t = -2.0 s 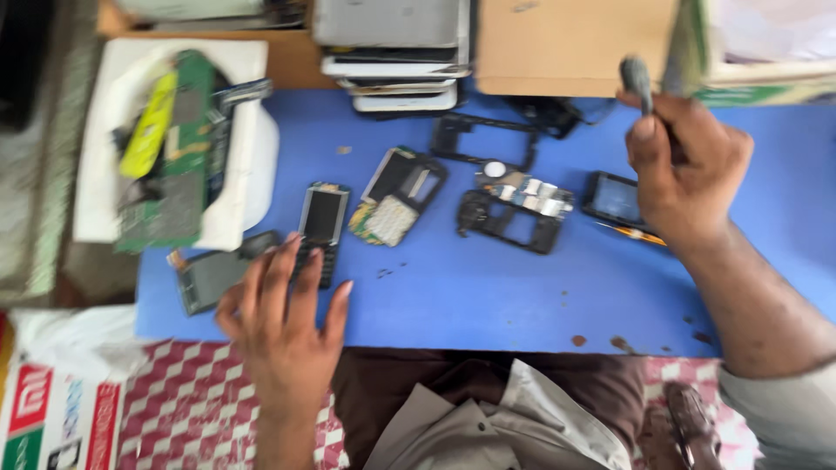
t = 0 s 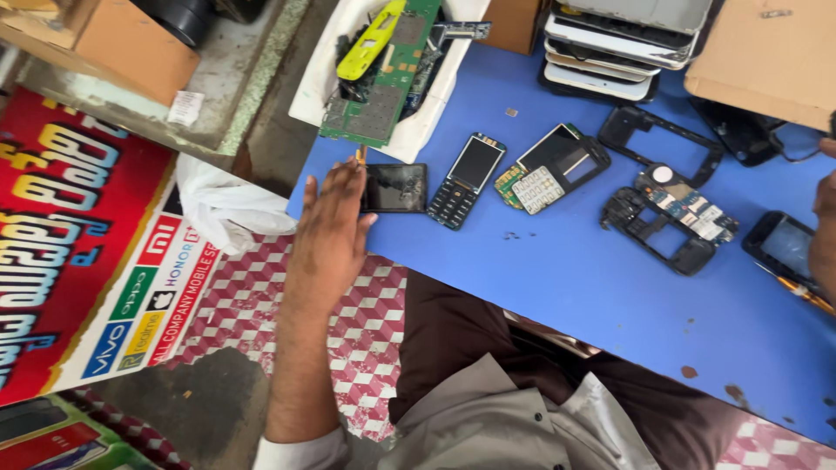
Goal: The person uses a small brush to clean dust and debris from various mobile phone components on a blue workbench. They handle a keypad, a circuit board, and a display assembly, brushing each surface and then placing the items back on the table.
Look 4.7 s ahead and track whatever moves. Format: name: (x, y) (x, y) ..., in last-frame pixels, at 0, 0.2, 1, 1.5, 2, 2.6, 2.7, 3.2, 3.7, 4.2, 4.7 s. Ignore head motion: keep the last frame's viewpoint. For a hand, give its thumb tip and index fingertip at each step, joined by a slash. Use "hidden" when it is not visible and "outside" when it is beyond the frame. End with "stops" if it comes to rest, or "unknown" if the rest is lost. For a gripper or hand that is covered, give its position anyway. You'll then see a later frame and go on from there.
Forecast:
grey toothbrush: hidden outside outside (830, 178) (824, 181) (832, 184) (830, 190) (828, 192) (825, 215) outside outside
black rubber keypad: (451, 205) (451, 205) (451, 205) (454, 206) (446, 209) (525, 130) (538, 132) stops
blue phone circuit board with display: (466, 179) (466, 179) (466, 179) (466, 179) (466, 179) (471, 187) (471, 189) (475, 196) (634, 197) (782, 223) (771, 231)
black phone frame with speaker: hidden hidden hidden hidden hidden hidden hidden hidden (677, 204) (832, 231) outside
left hand: (378, 216)/(358, 164) (377, 219)/(363, 162) (467, 239)/(452, 209) (478, 221)/(450, 167) (474, 217)/(445, 168) (548, 150)/(530, 87) (539, 148)/(520, 95) (499, 212)/(475, 158) (675, 227)/(664, 130) (830, 267)/outside (814, 274)/outside

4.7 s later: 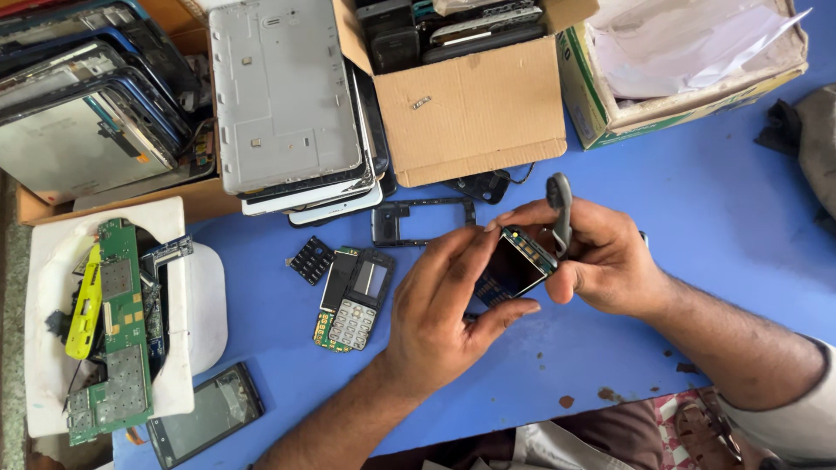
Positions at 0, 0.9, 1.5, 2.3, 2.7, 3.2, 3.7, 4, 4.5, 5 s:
grey toothbrush: (563, 226) (567, 240) (568, 242) (581, 214) (594, 180) (591, 179) (573, 194) (559, 196) (557, 188) (557, 184)
blue phone circuit board with display: (504, 274) (514, 277) (506, 279) (460, 259) (424, 261) (418, 284) (415, 277) (402, 274) (390, 267) (394, 257)
black phone frame with speaker: (532, 258) (535, 273) (532, 275) (523, 256) (539, 252) (538, 263) (511, 262) (492, 250) (496, 228) (503, 224)
left hand: (538, 310)/(494, 229) (534, 314)/(493, 244) (525, 306)/(487, 247) (481, 288)/(432, 225) (395, 252)/(407, 206) (372, 278)/(421, 225) (367, 263)/(421, 219) (355, 257)/(412, 215) (340, 250)/(394, 210) (346, 233)/(393, 199)
right hand: (571, 292)/(515, 219) (569, 325)/(513, 241) (560, 327)/(519, 239) (585, 289)/(536, 209) (613, 227)/(543, 183) (583, 211)/(544, 195) (534, 217)/(520, 203) (529, 214)/(510, 195) (528, 203)/(530, 194) (535, 190)/(556, 193)

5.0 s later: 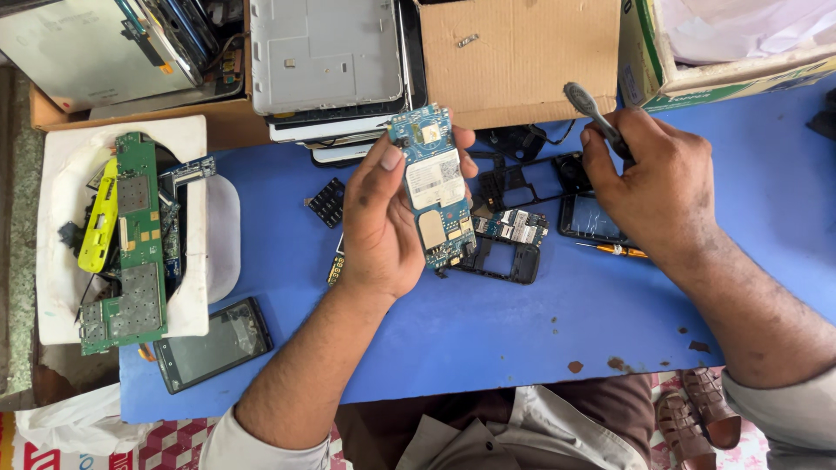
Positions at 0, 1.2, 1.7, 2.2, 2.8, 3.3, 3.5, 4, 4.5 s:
grey toothbrush: (611, 133) (555, 180) (558, 178) (522, 210) (530, 234) (552, 201) (521, 239) (525, 226) (538, 205)
blue phone circuit board with display: (435, 188) (492, 191) (482, 191) (457, 183) (448, 180) (462, 192) (471, 190) (474, 198) (479, 197)
left hand: (392, 151)/(441, 123) (469, 165)/(509, 134) (449, 159)/(493, 125) (458, 166)/(462, 118) (444, 158)/(446, 106) (469, 171)/(474, 122) (477, 173)/(484, 126) (479, 183)/(491, 133) (487, 190)/(487, 119)
right hand: (587, 138)/(608, 144) (548, 170)/(569, 166) (543, 185)/(565, 187) (533, 200)/(552, 199) (539, 213)/(569, 208) (542, 208)/(569, 206) (535, 219)/(568, 219) (532, 212)/(553, 216) (532, 212)/(557, 208)

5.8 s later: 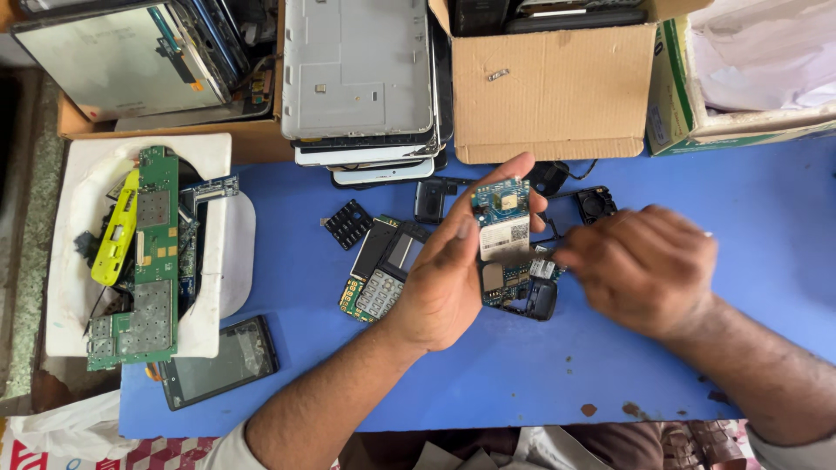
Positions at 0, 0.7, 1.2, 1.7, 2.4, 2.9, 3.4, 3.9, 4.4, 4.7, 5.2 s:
grey toothbrush: (555, 256) (556, 236) (543, 251) (545, 257) (574, 225) (590, 225) (600, 213) (577, 228) (590, 217) (592, 210) (586, 218)
blue phone circuit board with display: (504, 242) (479, 225) (486, 234) (485, 232) (493, 222) (505, 218) (511, 221) (517, 213) (515, 208) (514, 205) (519, 202)
left hand: (466, 225)/(522, 166) (390, 211)/(493, 164) (401, 215)/(500, 173) (407, 220)/(496, 180) (497, 229)/(489, 172) (507, 224)/(507, 185) (501, 219)/(517, 171) (503, 220)/(520, 167) (500, 213)/(518, 164) (499, 209)/(520, 159) (498, 211)/(530, 161)
right hand: (546, 253)/(582, 255) (544, 252)/(560, 226) (539, 259)/(563, 240) (538, 258)/(566, 239) (560, 232)/(586, 213) (577, 222)/(594, 192) (570, 230)/(588, 199) (568, 239)/(584, 205) (569, 229)/(593, 195) (574, 222)/(605, 186) (580, 222)/(603, 188)

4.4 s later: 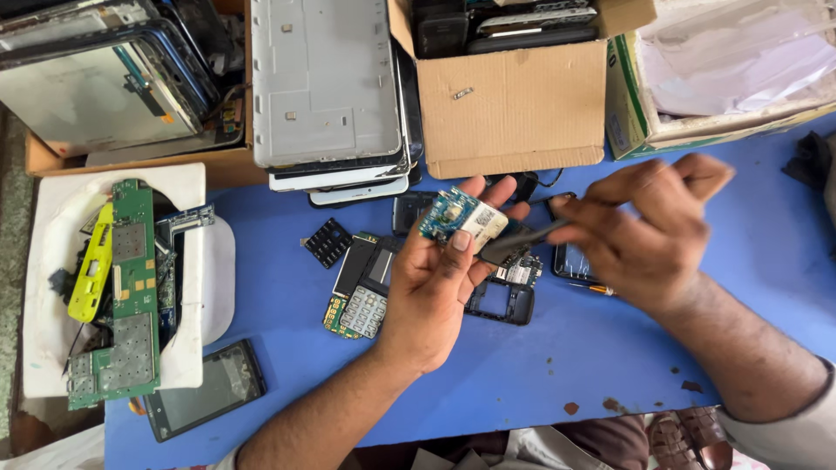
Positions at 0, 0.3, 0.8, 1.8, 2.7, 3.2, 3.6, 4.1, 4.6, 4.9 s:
left hand: (464, 234)/(480, 184) (464, 230)/(482, 180) (462, 233)/(491, 181) (460, 229)/(490, 189) (452, 223)/(484, 178) (450, 231)/(482, 183) (454, 236)/(482, 180) (462, 238)/(485, 179) (460, 234)/(490, 187) (467, 239)/(497, 191)
right hand: (533, 243)/(552, 209) (537, 236)/(562, 201) (542, 235)/(560, 203) (547, 229)/(569, 206) (540, 241)/(556, 203) (535, 235)/(556, 205) (542, 239)/(571, 210) (535, 245)/(564, 212) (531, 240)/(564, 211) (536, 238)/(569, 210)

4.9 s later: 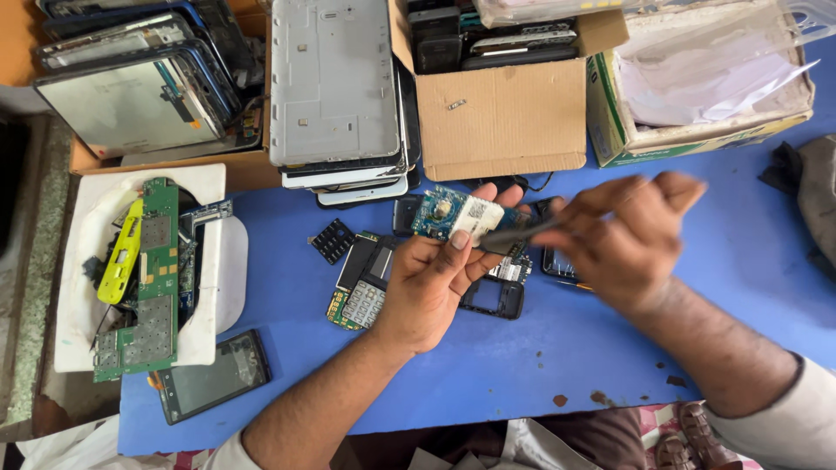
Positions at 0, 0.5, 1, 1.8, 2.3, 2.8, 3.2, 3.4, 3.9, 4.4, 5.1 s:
grey toothbrush: (546, 226) (562, 201) (546, 222) (528, 239) (531, 231) (552, 209) (535, 239) (542, 226) (533, 257) (541, 246) (564, 208)
blue phone circuit board with display: (475, 221) (475, 221) (470, 223) (461, 222) (464, 217) (466, 217) (460, 215) (457, 217) (472, 227) (474, 228) (467, 220)
left hand: (463, 233)/(492, 193) (462, 230)/(489, 196) (454, 225)/(473, 205) (449, 220)/(464, 203) (458, 224)/(471, 208) (456, 225)/(469, 222) (448, 219)/(464, 213) (447, 219)/(464, 212) (463, 227)/(477, 219) (464, 228)/(482, 214) (454, 220)/(473, 211)
right hand: (528, 237)/(557, 211) (538, 225)/(564, 199) (529, 241)/(552, 215) (531, 236)/(551, 215) (534, 239)/(552, 217) (531, 234)/(551, 209) (532, 244)/(548, 221) (533, 245)/(549, 220) (530, 263)/(541, 237) (533, 259)/(545, 232) (560, 215)/(581, 191)

